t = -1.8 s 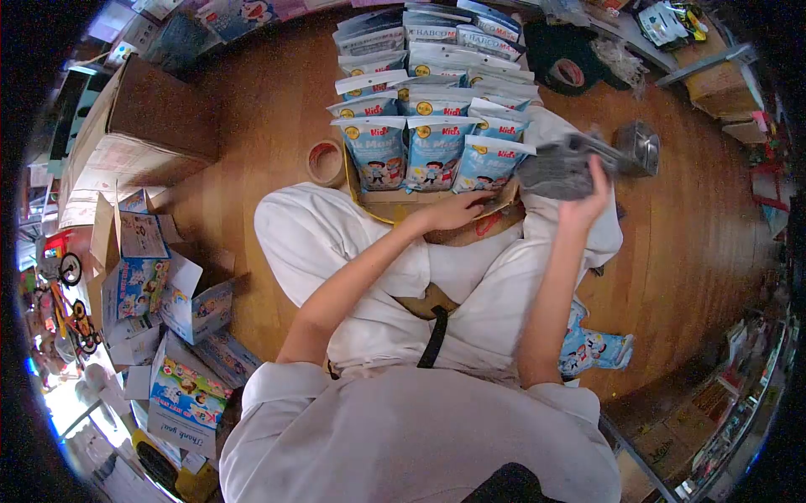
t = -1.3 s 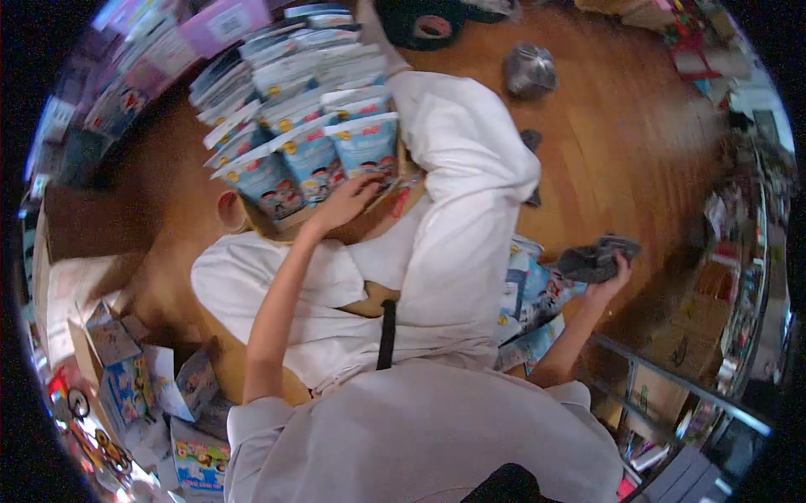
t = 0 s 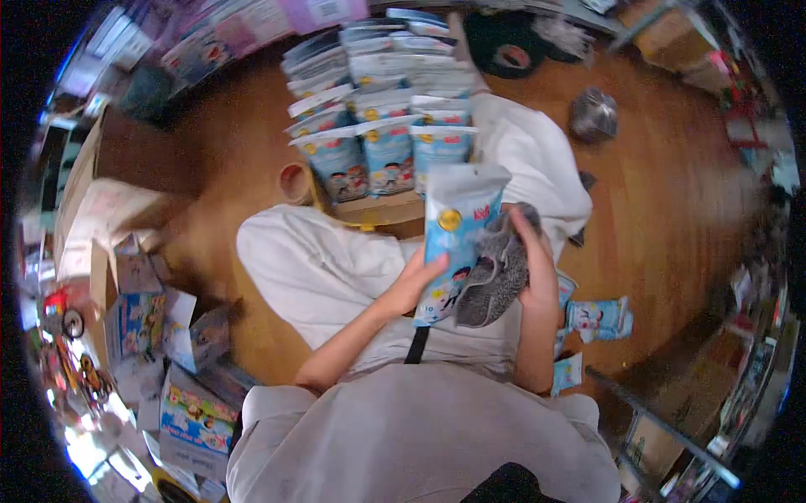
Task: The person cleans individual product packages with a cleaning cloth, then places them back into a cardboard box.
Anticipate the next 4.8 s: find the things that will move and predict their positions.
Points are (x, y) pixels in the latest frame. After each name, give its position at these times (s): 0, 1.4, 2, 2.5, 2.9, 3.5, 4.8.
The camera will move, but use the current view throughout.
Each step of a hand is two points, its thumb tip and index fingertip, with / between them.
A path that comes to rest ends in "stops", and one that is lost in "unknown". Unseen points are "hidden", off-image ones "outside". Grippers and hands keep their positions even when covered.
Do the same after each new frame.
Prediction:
grey cleaning cloth: (494, 274) (372, 265) (373, 265) (365, 260) (344, 276) (424, 245) (366, 228)
blue kids mask pack: (456, 239) (348, 216) (367, 212) (367, 217) (371, 214) (402, 269) (395, 269)
left hand: (445, 258)/(454, 234) (324, 220)/(367, 202) (351, 242)/(382, 220) (316, 245)/(380, 217) (376, 248)/(372, 216) (386, 258)/(378, 204) (351, 234)/(372, 210)
right hand: (520, 214)/(504, 212) (366, 282)/(374, 228) (363, 277)/(366, 228) (358, 273)/(360, 222) (351, 266)/(373, 211) (407, 204)/(409, 200) (361, 217)/(391, 164)

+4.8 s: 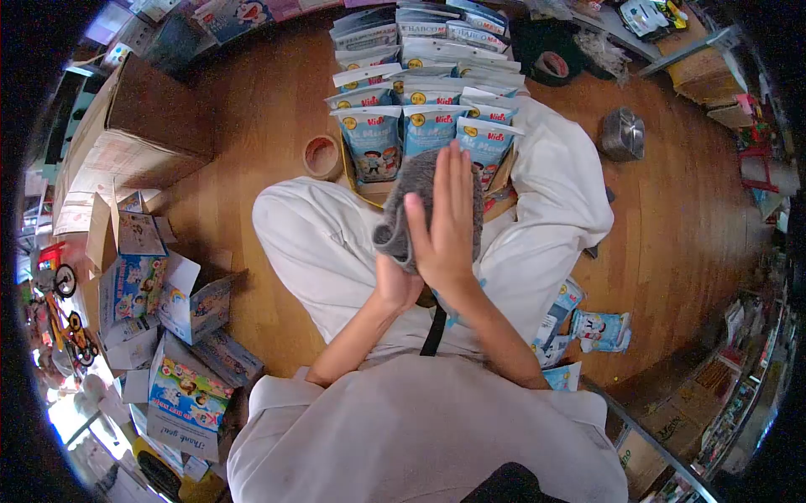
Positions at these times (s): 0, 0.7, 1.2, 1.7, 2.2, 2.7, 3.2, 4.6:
grey cleaning cloth: (416, 211) (414, 237) (427, 311) (429, 293) (441, 291) (445, 289) (445, 289) (465, 284)
blue kids mask pack: (435, 258) (370, 197) (348, 244) (376, 232) (332, 139) (384, 155) (369, 157) (373, 147)
left hand: (395, 216)/(416, 194) (339, 202)/(368, 182) (277, 207)/(303, 182) (372, 218)/(360, 204) (323, 131)/(314, 123) (380, 160)/(373, 134) (361, 156)/(345, 127) (404, 177)/(418, 157)
right hand: (412, 199)/(450, 151) (383, 241)/(428, 179) (422, 300)/(451, 295) (411, 321)/(412, 317) (439, 314)/(446, 303) (440, 309)/(451, 299) (440, 303)/(453, 297) (454, 289)/(471, 287)

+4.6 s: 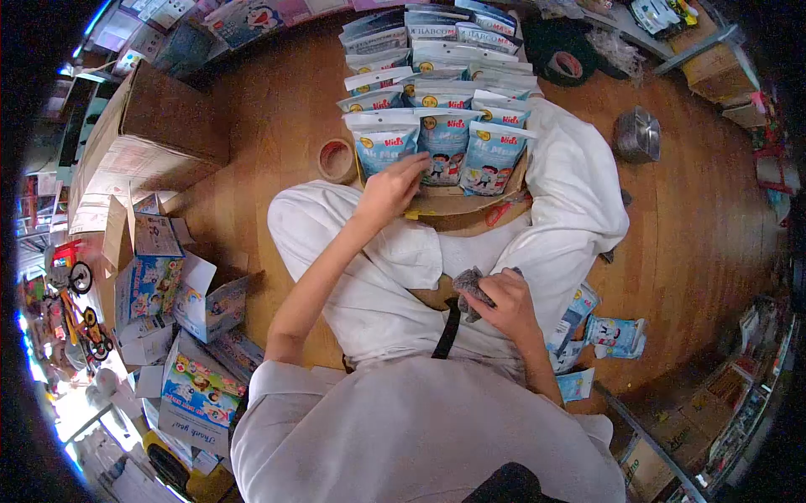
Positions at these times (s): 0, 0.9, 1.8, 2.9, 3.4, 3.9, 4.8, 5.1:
grey cleaning cloth: (476, 289) (476, 287) (615, 307) (568, 311) (592, 372) (529, 234) (451, 230) (430, 273)
blue kids mask pack: hidden hidden hidden (580, 276) (597, 313) (486, 235) (462, 236) (417, 211)
left hand: (417, 181)/(431, 161) (407, 181)/(420, 162) (447, 219)/(454, 202) (446, 230)/(455, 217) (550, 325)/(597, 288) (450, 238)/(484, 245) (428, 242)/(454, 232) (387, 237)/(424, 218)
right hand: (465, 295)/(482, 292) (469, 291)/(485, 288) (607, 303)/(616, 297) (573, 294)/(587, 290) (598, 371)/(589, 346) (522, 259)/(537, 204) (453, 239)/(457, 184) (409, 299)/(407, 244)

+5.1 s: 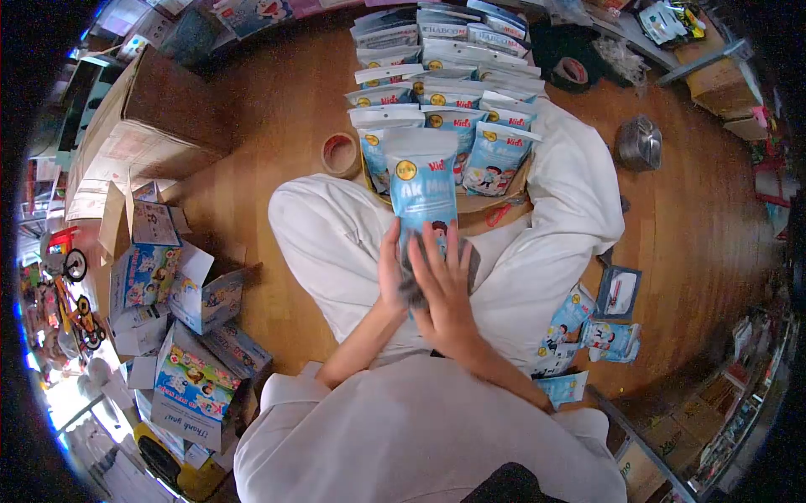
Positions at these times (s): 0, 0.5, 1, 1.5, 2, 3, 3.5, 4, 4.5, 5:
grey cleaning cloth: (435, 270) (423, 248) (419, 253) (438, 199) (425, 217) (449, 265) (494, 278) (478, 254) (463, 270) (470, 300)
blue kids mask pack: (423, 207) (423, 208) (411, 207) (438, 258) (423, 248) (401, 182) (409, 203) (442, 210) (454, 215) (476, 241)
left hand: (392, 232)/(430, 215) (389, 237)/(427, 217) (380, 238)/(417, 220) (409, 252)/(436, 240) (389, 242)/(418, 228) (368, 203)/(366, 171) (425, 217)/(423, 202) (426, 227)/(456, 222) (437, 238)/(465, 235) (440, 248)/(467, 235)
right hand: (412, 295)/(414, 240) (402, 288)/(410, 235) (416, 259)/(448, 202) (434, 229)/(453, 167) (433, 248)/(430, 185) (424, 276)/(426, 225) (488, 281)/(488, 260) (453, 243)/(499, 196) (452, 250)/(488, 200) (448, 272)/(501, 235)

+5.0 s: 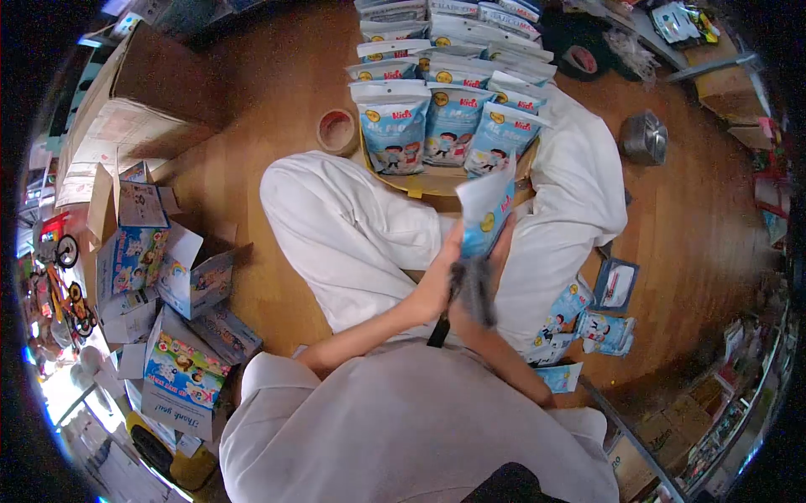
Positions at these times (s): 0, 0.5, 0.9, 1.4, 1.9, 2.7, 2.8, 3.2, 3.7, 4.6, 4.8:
grey cleaning cloth: (474, 289) (510, 274) (527, 227) (574, 252) (537, 165) (484, 146) (482, 146) (491, 154) (625, 310) (621, 297) (590, 252)
blue kids mask pack: (482, 226) (475, 241) (465, 243) (489, 213) (486, 145) (452, 136) stops
blue kids mask pack: (604, 332) (604, 332) (604, 332) (604, 332) (604, 332) (604, 332) (604, 332) (604, 332) (604, 332) (599, 257) (503, 205)
left hand: (444, 233)/(470, 220) (477, 292)/(478, 246) (475, 284)/(493, 244) (494, 253)/(512, 203) (354, 184)/(349, 159) (410, 155)/(415, 131) (411, 139)/(414, 113) (414, 146)/(413, 125) (463, 184)/(472, 162) (560, 281)/(570, 229) (501, 210)/(505, 205)
right hand: (451, 258)/(508, 222) (464, 267)/(514, 209) (499, 216)/(532, 186) (547, 233)/(562, 200) (537, 158)/(534, 127) (481, 130)/(492, 116) (482, 132)/(494, 115) (485, 139)/(501, 129) (637, 298)/(643, 297) (588, 294)/(596, 275) (576, 229)/(572, 224)

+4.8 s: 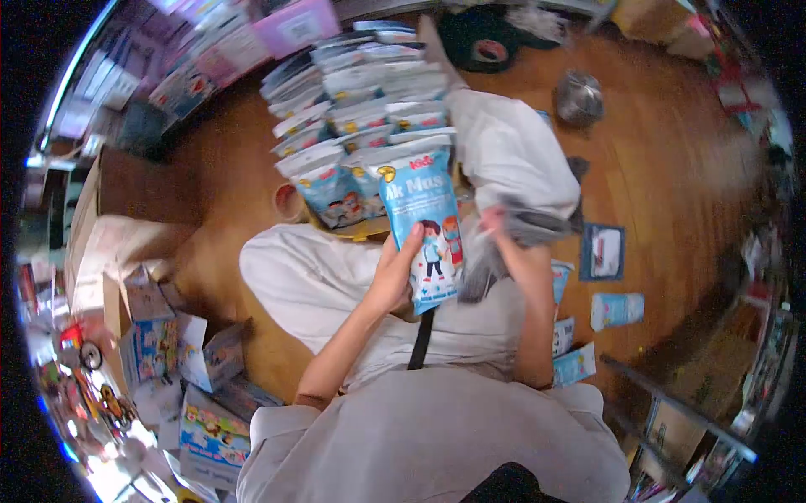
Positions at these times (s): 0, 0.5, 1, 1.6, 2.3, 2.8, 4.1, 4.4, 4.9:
grey cleaning cloth: (516, 236) (389, 239) (398, 265) (369, 212) (372, 248) (455, 226) (412, 234) (377, 282) (482, 242)
blue kids mask pack: (422, 224) (404, 226) (383, 224) (403, 274) (392, 267) (415, 289) (344, 239) (343, 234) (374, 316)
left hand: (419, 229)/(429, 222) (373, 247)/(403, 237) (353, 244)/(398, 228) (372, 263)/(392, 242) (402, 290)/(390, 257) (364, 246)/(372, 206) (271, 255)/(282, 210) (305, 248)/(319, 214) (290, 310)/(319, 338)
right hand: (486, 221)/(494, 216) (363, 264)/(397, 195) (379, 251)/(412, 192) (364, 221)/(374, 162) (360, 261)/(356, 226) (411, 221)/(421, 211) (403, 249)/(413, 205) (349, 242)/(361, 200) (473, 231)/(473, 221)

